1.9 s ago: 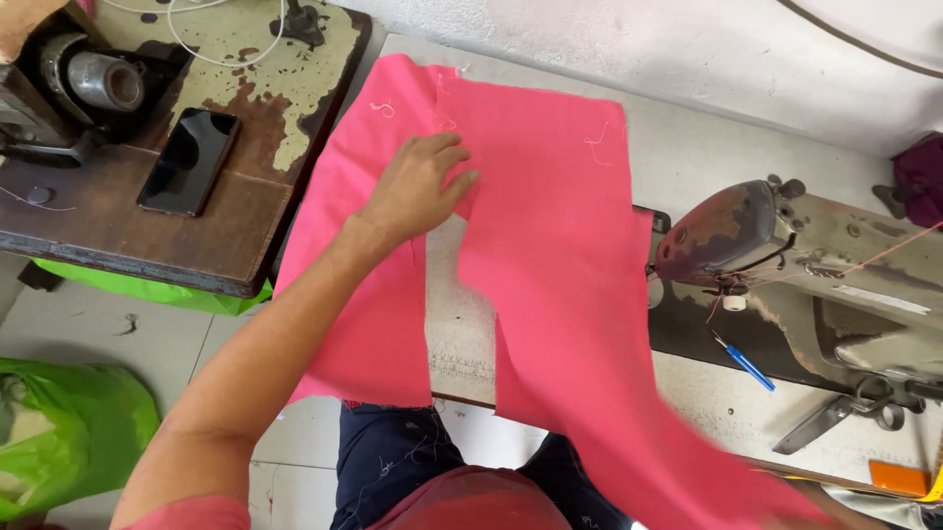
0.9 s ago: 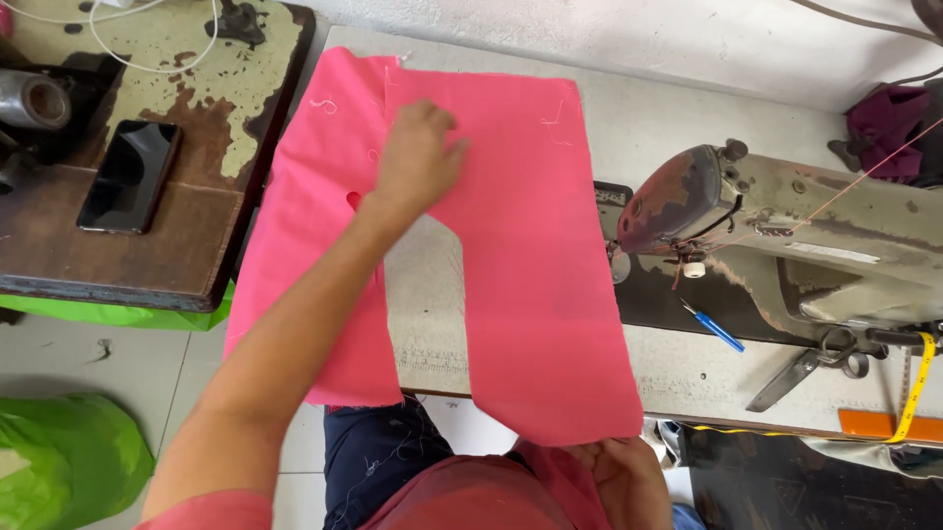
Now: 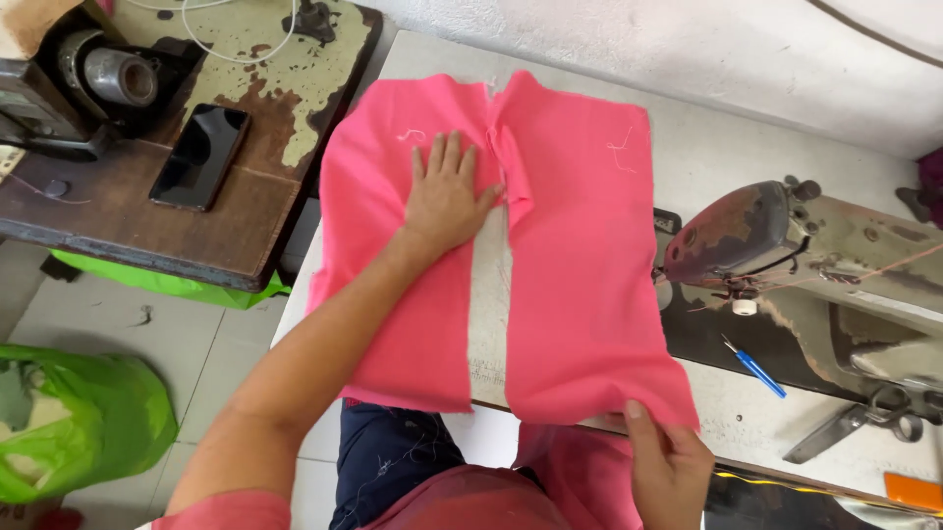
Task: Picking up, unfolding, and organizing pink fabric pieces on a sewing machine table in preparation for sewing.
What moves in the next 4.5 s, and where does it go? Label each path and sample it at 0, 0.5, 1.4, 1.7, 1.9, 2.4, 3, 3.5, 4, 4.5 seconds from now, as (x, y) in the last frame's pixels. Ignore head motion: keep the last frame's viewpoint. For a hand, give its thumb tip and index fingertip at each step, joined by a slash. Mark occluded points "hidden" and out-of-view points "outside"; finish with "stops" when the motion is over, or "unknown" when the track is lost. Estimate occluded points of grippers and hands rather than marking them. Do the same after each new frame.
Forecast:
pink fabric piece with stitched flap: (386, 236) (408, 263) (429, 223) (447, 237) (457, 246) (571, 122) (463, 159) (471, 187) (515, 188) (507, 200)
pink fabric panel: (582, 258) (577, 262) (632, 212) (651, 210) (664, 187) (664, 187) (664, 187) (664, 187) (645, 179) (623, 301)
left hand: (498, 180)/(469, 148) (470, 176)/(456, 151) (482, 173)/(473, 142) (519, 162)/(496, 143) (523, 144)/(511, 143) outside (299, 133)/(315, 128) (360, 119)/(350, 106) (419, 86)/(442, 45) (488, 169)/(482, 137)
right hand: (635, 410)/(625, 421) (606, 412)/(660, 372) (544, 187)/(576, 154) (565, 176)/(582, 141) (555, 181)/(584, 143) (544, 217)/(534, 213) (556, 285)/(537, 265) (514, 312)/(523, 292) (469, 335)/(467, 322) (592, 439)/(588, 436)

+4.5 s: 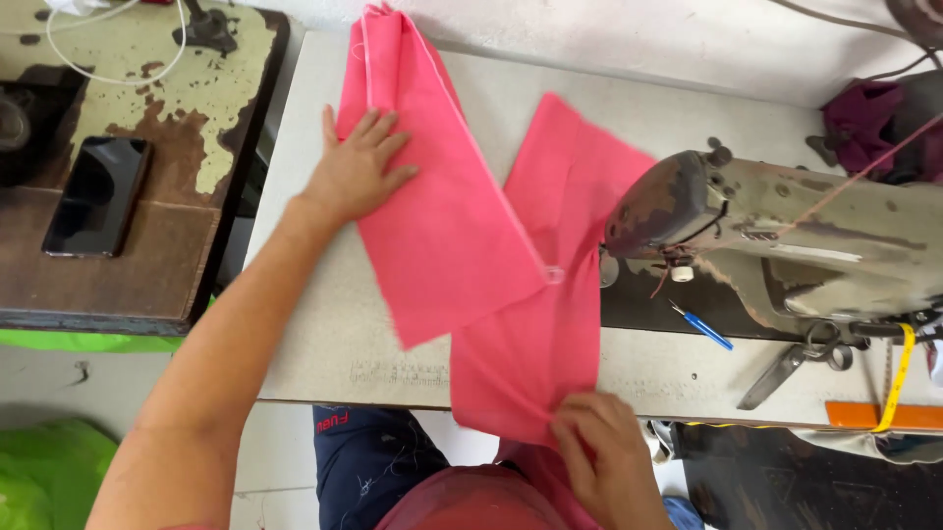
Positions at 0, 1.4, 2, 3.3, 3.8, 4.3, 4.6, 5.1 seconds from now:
pink fabric piece with stitched flap: (435, 199) (455, 201) (517, 213) (489, 204) (512, 219) (505, 231) (538, 224) (531, 241)
pink fabric panel: (563, 287) (115, 183) (343, 336) (336, 190) (336, 190) (355, 267) (330, 222) (328, 242)
left hand: (419, 165)/(410, 132) (226, 74)/(230, 54) (407, 342)/(393, 288) (415, 59)/(412, 76) (415, 86)/(419, 57) (374, 98)/(353, 74) (457, 103)/(455, 78) (397, 316)/(413, 270)
right hand: (557, 423)/(553, 421) (472, 345)/(467, 299) (463, 264)/(466, 215) (494, 182)/(507, 147) (593, 111)/(580, 123) (514, 144)/(533, 112) (530, 166)/(556, 145) (631, 449)/(635, 438)

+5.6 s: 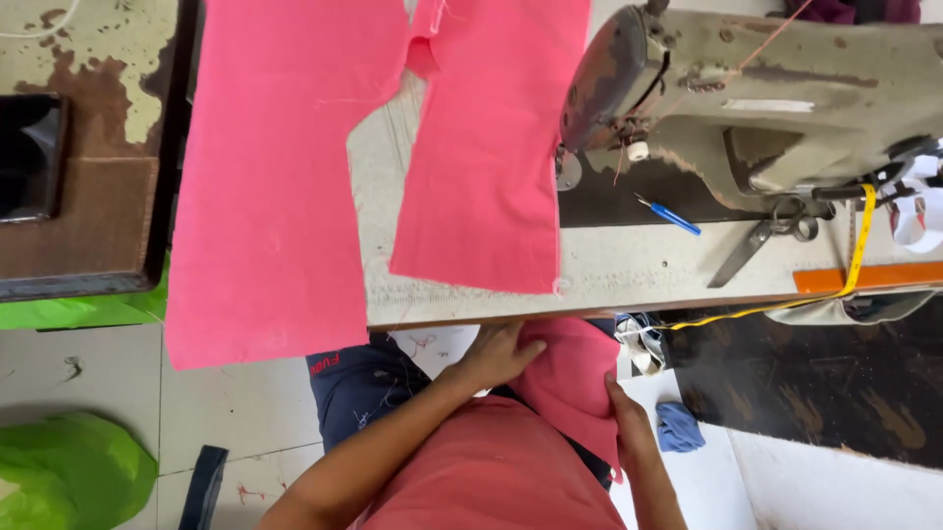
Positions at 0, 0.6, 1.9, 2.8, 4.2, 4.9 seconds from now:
pink fabric panel: (572, 383) (648, 383) (360, 263) (406, 107) (305, 178) (279, 186)
left hand: (542, 345)/(539, 304) (547, 373)/(552, 359) (243, 263)/(195, 184) (107, 1)/(95, 8) (191, 30)/outside (286, 104)/(259, 62)
right hand: (610, 372)/(594, 383) (755, 357)/(773, 367) (399, 181)/(396, 155) (655, 151)/(658, 130) (425, 211)/(436, 163) (464, 242)/(469, 190)

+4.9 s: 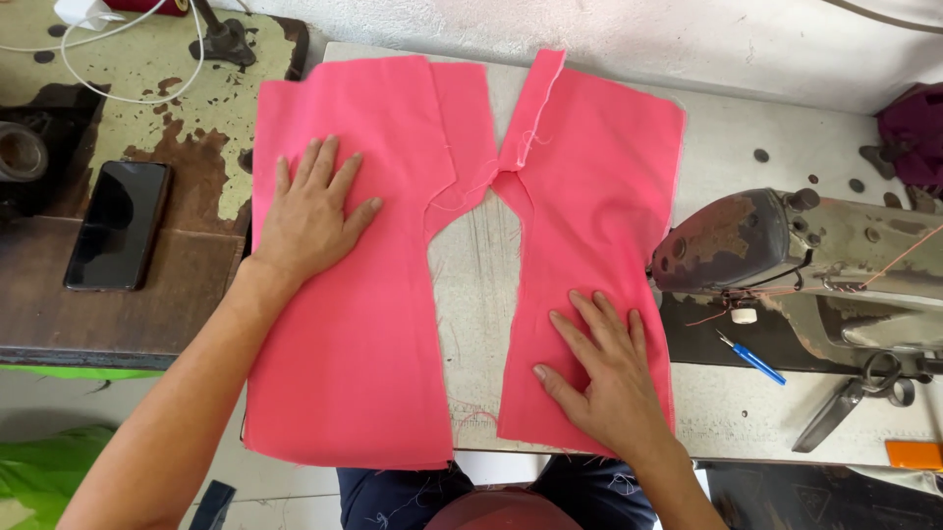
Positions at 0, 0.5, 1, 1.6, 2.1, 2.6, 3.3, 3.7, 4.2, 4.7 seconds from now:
pink fabric piece with stitched flap: (592, 250) (592, 250) (592, 250) (622, 313) (598, 407) (700, 494) stops
pink fabric panel: (464, 147) (464, 147) (464, 147) (464, 147) (486, 200) (631, 297) (444, 310) stops
pink fabric panel: (354, 272) (355, 280) (347, 275) (349, 287) (352, 283) (458, 318) (492, 350) (545, 354) (553, 353) (562, 346)
left hand: (378, 203)/(358, 157) (409, 237)/(395, 193) (407, 221)/(392, 179) (401, 197)/(386, 161) (414, 162)/(398, 129) (525, 291)/(510, 248) (564, 251)/(552, 251) (627, 258)/(616, 252) (617, 264)/(615, 247) (609, 243)/(620, 225)
right hand: (539, 371)/(552, 317) (483, 346)/(485, 293) (548, 394)/(597, 327) (570, 437)/(609, 375) outside (701, 334)/(694, 311) (624, 366)/(638, 321) (590, 353)/(583, 351) (622, 405)/(637, 346) (617, 374)/(629, 303)

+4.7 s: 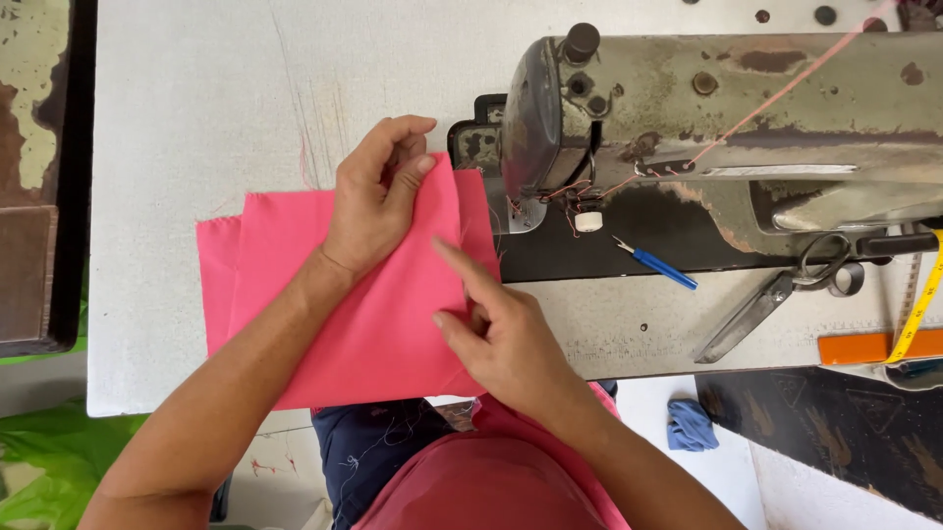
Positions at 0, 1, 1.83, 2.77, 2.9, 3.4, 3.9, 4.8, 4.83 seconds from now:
pink fabric panel: (218, 272) (241, 280) (238, 334) (250, 334) (251, 335) (252, 336) (256, 320) (258, 328) (258, 330)
pink fabric panel: (368, 294) (396, 291) (391, 304) (395, 311) (395, 311) (397, 313) (400, 308) (405, 314) (405, 315)
left hand: (430, 158)/(436, 133) (461, 183)/(459, 156) (484, 261)/(474, 213) (503, 281)/(496, 228) (503, 281)/(496, 228) (502, 281)/(495, 228) (505, 269)/(500, 215) (517, 279)/(504, 221) (516, 280)/(504, 222)
right hand: (443, 317)/(444, 232) (499, 313)/(488, 287) (513, 221)/(528, 208) (568, 212)/(576, 218) (526, 199)/(537, 203) (521, 203)/(520, 199) (604, 168)/(574, 160) (867, 244)/(857, 241) (876, 245)/(867, 241)

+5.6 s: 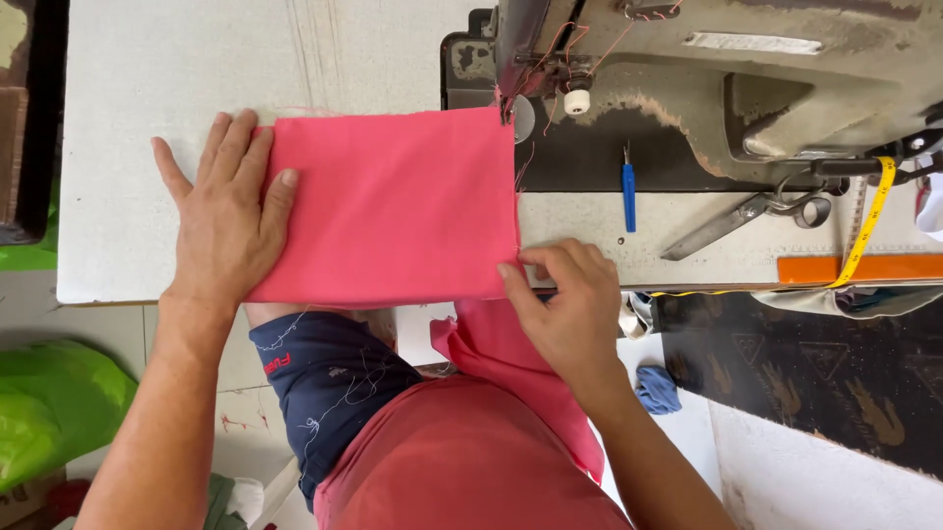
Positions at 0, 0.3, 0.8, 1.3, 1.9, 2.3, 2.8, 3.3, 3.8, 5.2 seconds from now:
pink fabric panel: (265, 132) (265, 137) (264, 258) (240, 231) (247, 152) (252, 146) (252, 151) (257, 155) (252, 147) (251, 74)
pink fabric panel: (390, 209) (392, 207) (393, 187) (378, 151) (380, 148) (383, 145) (388, 145) (392, 147) (388, 142) (374, 93)
left hand: (290, 172)/(269, 130) (298, 177)/(270, 130) (308, 143)/(273, 96) (310, 60)/(278, 11) (486, 207)/(488, 200) (489, 199)/(489, 195) (487, 195)/(487, 193) (507, 199)/(502, 201) (492, 224)/(496, 206) (484, 130)/(493, 111)
right hand: (508, 265)/(519, 267) (503, 259)/(514, 226) (504, 242)/(502, 227) (494, 189)/(498, 167) (510, 252)/(504, 214) (501, 247)/(501, 201) (500, 246)/(503, 210) (503, 248)/(502, 221) (510, 235)/(509, 202) outside/(934, 182)

